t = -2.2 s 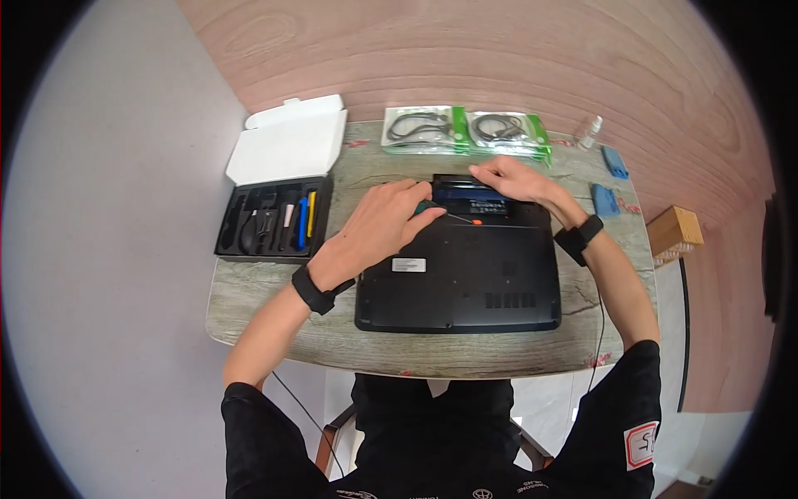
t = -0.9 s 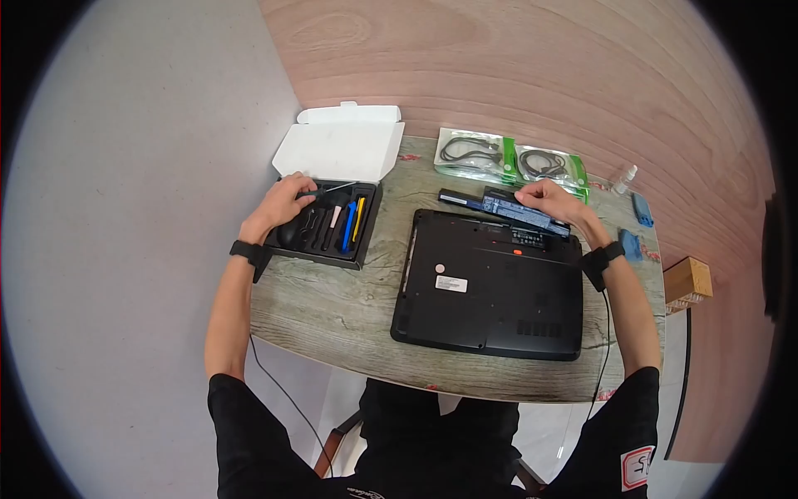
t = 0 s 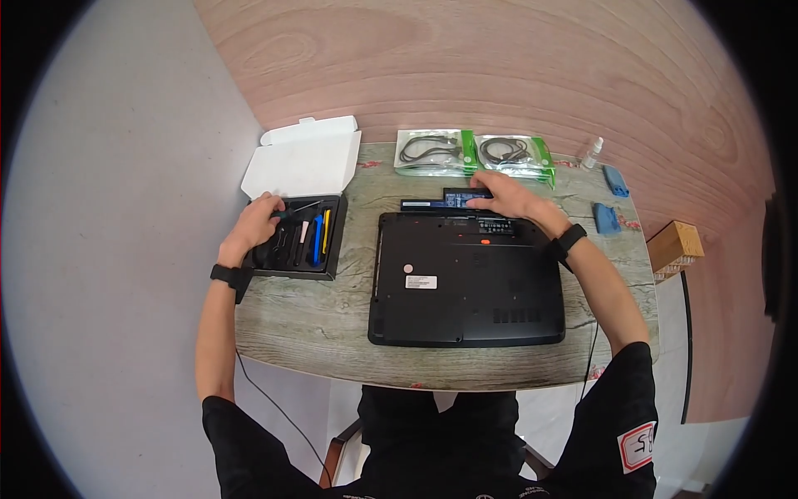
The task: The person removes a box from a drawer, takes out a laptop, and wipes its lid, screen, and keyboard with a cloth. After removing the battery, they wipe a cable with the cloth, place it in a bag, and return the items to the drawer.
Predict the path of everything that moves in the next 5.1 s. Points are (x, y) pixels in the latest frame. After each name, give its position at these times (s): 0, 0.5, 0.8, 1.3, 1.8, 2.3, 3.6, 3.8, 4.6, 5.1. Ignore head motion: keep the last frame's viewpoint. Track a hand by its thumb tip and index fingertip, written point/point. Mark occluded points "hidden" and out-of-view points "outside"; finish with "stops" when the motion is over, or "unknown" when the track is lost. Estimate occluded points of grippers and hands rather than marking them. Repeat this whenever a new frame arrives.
laptop battery: (463, 201) (462, 203) (462, 203) (476, 207) (490, 208) stops
black rubber air blower: (262, 252) (262, 252) (262, 252) (262, 252) (262, 252) (262, 252) (262, 252) (269, 246) (248, 250) (342, 251)
left hand: (276, 219)/(280, 209) (346, 220)/(343, 199) (414, 248)/(387, 210) (417, 240)/(392, 209) (419, 244)/(393, 211) (419, 249)/(396, 218) (271, 215)/(265, 225) (270, 212)/(260, 224) (215, 196)/(227, 220) (315, 150)/(332, 187)
right hand: (469, 205)/(476, 187) (470, 205)/(475, 188) (470, 204)/(475, 188) (508, 199)/(514, 191) (537, 225)/(544, 221) (538, 231)/(543, 229) (539, 235)/(544, 228) (537, 234)/(540, 229) (539, 234)/(540, 225) (511, 223)/(518, 200)

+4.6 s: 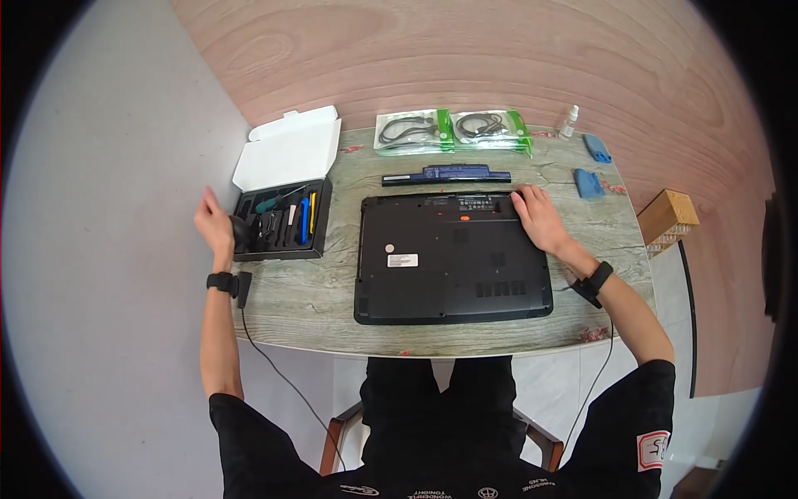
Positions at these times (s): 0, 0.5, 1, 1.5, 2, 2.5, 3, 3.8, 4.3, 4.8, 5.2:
black rubber air blower: (238, 232) (318, 208) (407, 159) (390, 161) (385, 157) (385, 162) (391, 159) (404, 153) (412, 157) (399, 155) (410, 165)
left hand: (207, 188)/(220, 210) (292, 133)/(309, 165) (393, 140)/(391, 161) (392, 146)/(390, 153) (396, 166)/(395, 156) (397, 172)/(398, 163) (399, 166)/(398, 158) (401, 165)/(400, 148) (417, 168)/(412, 162) (401, 165)/(393, 159) (415, 173)/(409, 168)
right hand: (516, 199)/(517, 191) (481, 185)/(488, 165) (399, 161)/(408, 161) (383, 167)/(386, 155) (388, 170)/(390, 155) (395, 173)/(395, 162) (388, 179)/(394, 164) (399, 165)/(400, 154) (413, 177)/(424, 166) (386, 178)/(396, 167) (407, 181)/(413, 171)

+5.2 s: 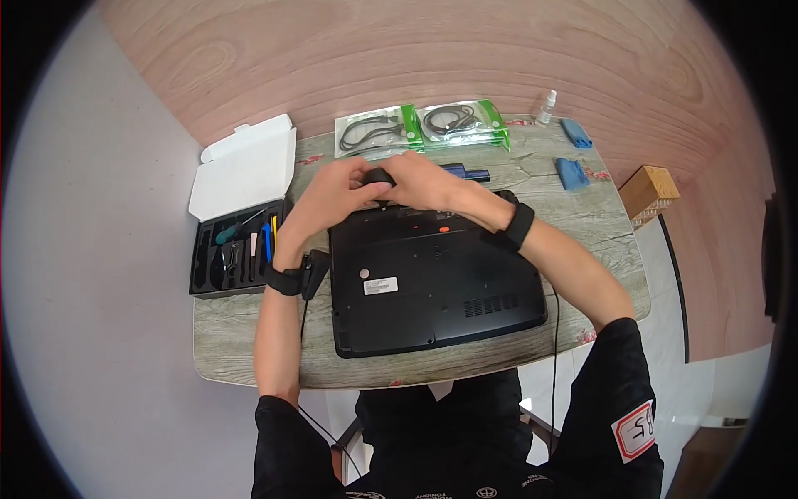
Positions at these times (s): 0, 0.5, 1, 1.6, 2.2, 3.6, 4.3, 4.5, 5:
black rubber air blower: (378, 181) (404, 182) (424, 180) (441, 179) (472, 169) (435, 179) (417, 166) (367, 178) (413, 176)
left hand: (385, 187)/(377, 180) (401, 190)/(399, 180) (412, 193)/(416, 177) (405, 187)/(408, 180) (402, 186)/(404, 178) (395, 181)/(397, 173) (380, 167)/(375, 171) (347, 141)/(341, 167) (419, 189)/(401, 183)
right hand: (375, 196)/(381, 182) (398, 197)/(403, 182) (420, 191)/(418, 175) (429, 191)/(441, 177) (458, 179)/(470, 167) (424, 186)/(429, 174) (399, 178)/(412, 169) (353, 191)/(375, 181) (411, 182)/(421, 171)

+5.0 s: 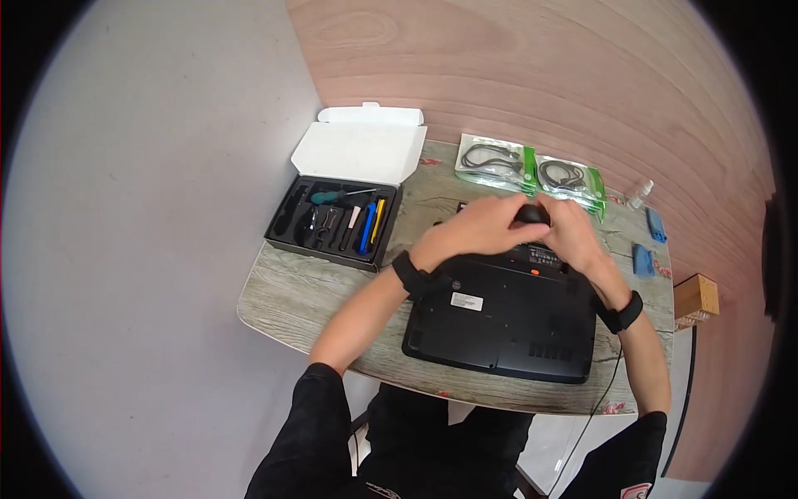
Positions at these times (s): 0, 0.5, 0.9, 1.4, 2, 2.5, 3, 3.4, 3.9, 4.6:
black rubber air blower: (531, 216) (487, 203) (310, 196) (313, 216) (316, 219) (314, 221) stops
left hand: (540, 231)/(522, 218) (487, 211)/(482, 191) (316, 197)/(295, 183) (315, 202)/(307, 203) (317, 204)/(307, 198) (321, 199)/(306, 178) (321, 200)/(306, 177) (320, 188)/(302, 160) (366, 204)/(352, 202) (358, 204)/(349, 212)
right hand: (530, 221)/(541, 215) (523, 228)/(531, 211) (536, 236)/(539, 236) (544, 242)/(545, 245) (546, 245)/(549, 251) (546, 245)/(552, 254) (552, 246)/(555, 253) (580, 286)/(585, 267) (581, 293)/(588, 263) (585, 292)/(587, 264)

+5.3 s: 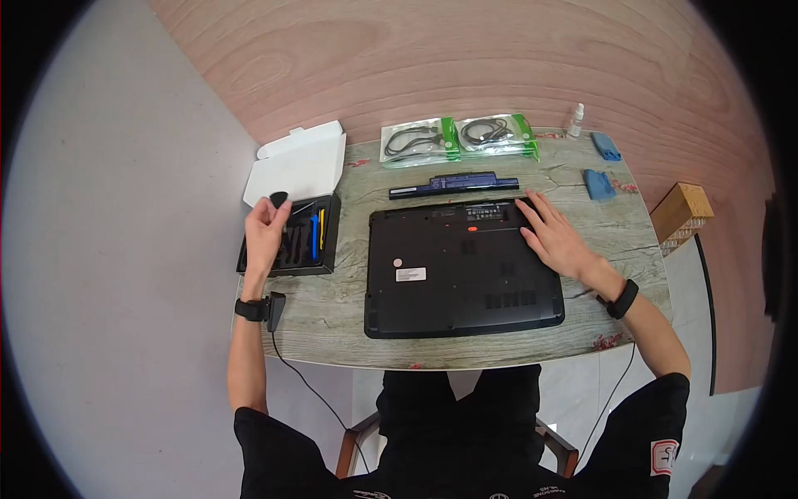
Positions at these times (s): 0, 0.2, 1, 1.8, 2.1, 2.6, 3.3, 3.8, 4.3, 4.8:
small dusting brush: (279, 207) (288, 187) (407, 181) (452, 193) (513, 172) (402, 196) (515, 180) (396, 195) (503, 169) (448, 202)
left hand: (287, 203)/(277, 221) (291, 178)/(293, 179) (384, 225)/(366, 194) (387, 241)/(372, 212) stops
right hand: (526, 233)/(523, 203) (506, 217)/(501, 179) (415, 170)/(415, 171) (449, 185)/(450, 188) (504, 161)/(507, 158) (404, 191)/(402, 192) (505, 171)/(511, 161) (396, 189)/(399, 187) (491, 163)/(498, 155) (447, 189)/(456, 189)

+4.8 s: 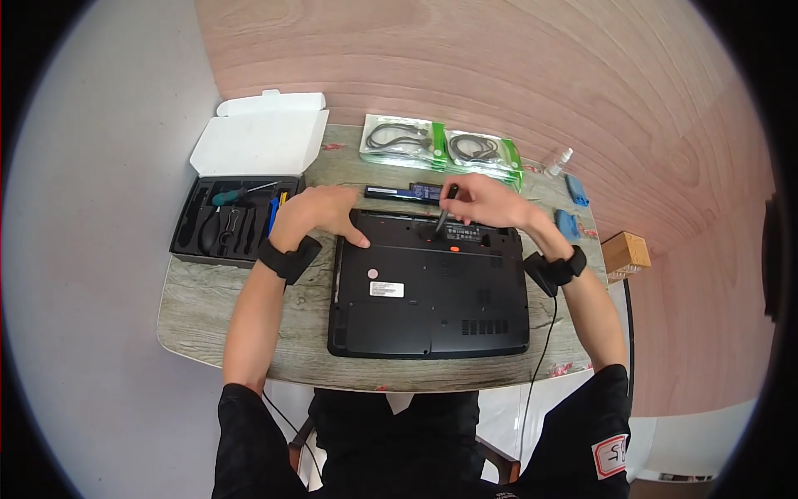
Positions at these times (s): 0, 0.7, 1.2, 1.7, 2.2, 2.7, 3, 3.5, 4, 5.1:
small dusting brush: (443, 218) (495, 201) (492, 196) (446, 207) (516, 191) (483, 165) (421, 175) (246, 208) (261, 210) (259, 209)
left hand: (363, 249)/(345, 210) (363, 249)/(345, 209) (364, 247)/(347, 208) (365, 249)/(349, 208) (363, 249)/(343, 214) (416, 185)/(394, 207) (420, 174)/(421, 206) (252, 212)/(233, 225) (266, 207)/(246, 223) (264, 206)/(247, 222)
right hand: (449, 206)/(454, 206) (488, 185)/(497, 182) (486, 186)/(492, 179) (438, 191)/(448, 186) (511, 177)/(521, 171) (489, 186)/(490, 172) (439, 239)/(424, 205) (489, 261)/(491, 248) (495, 264)/(496, 252) (499, 269)/(496, 246)

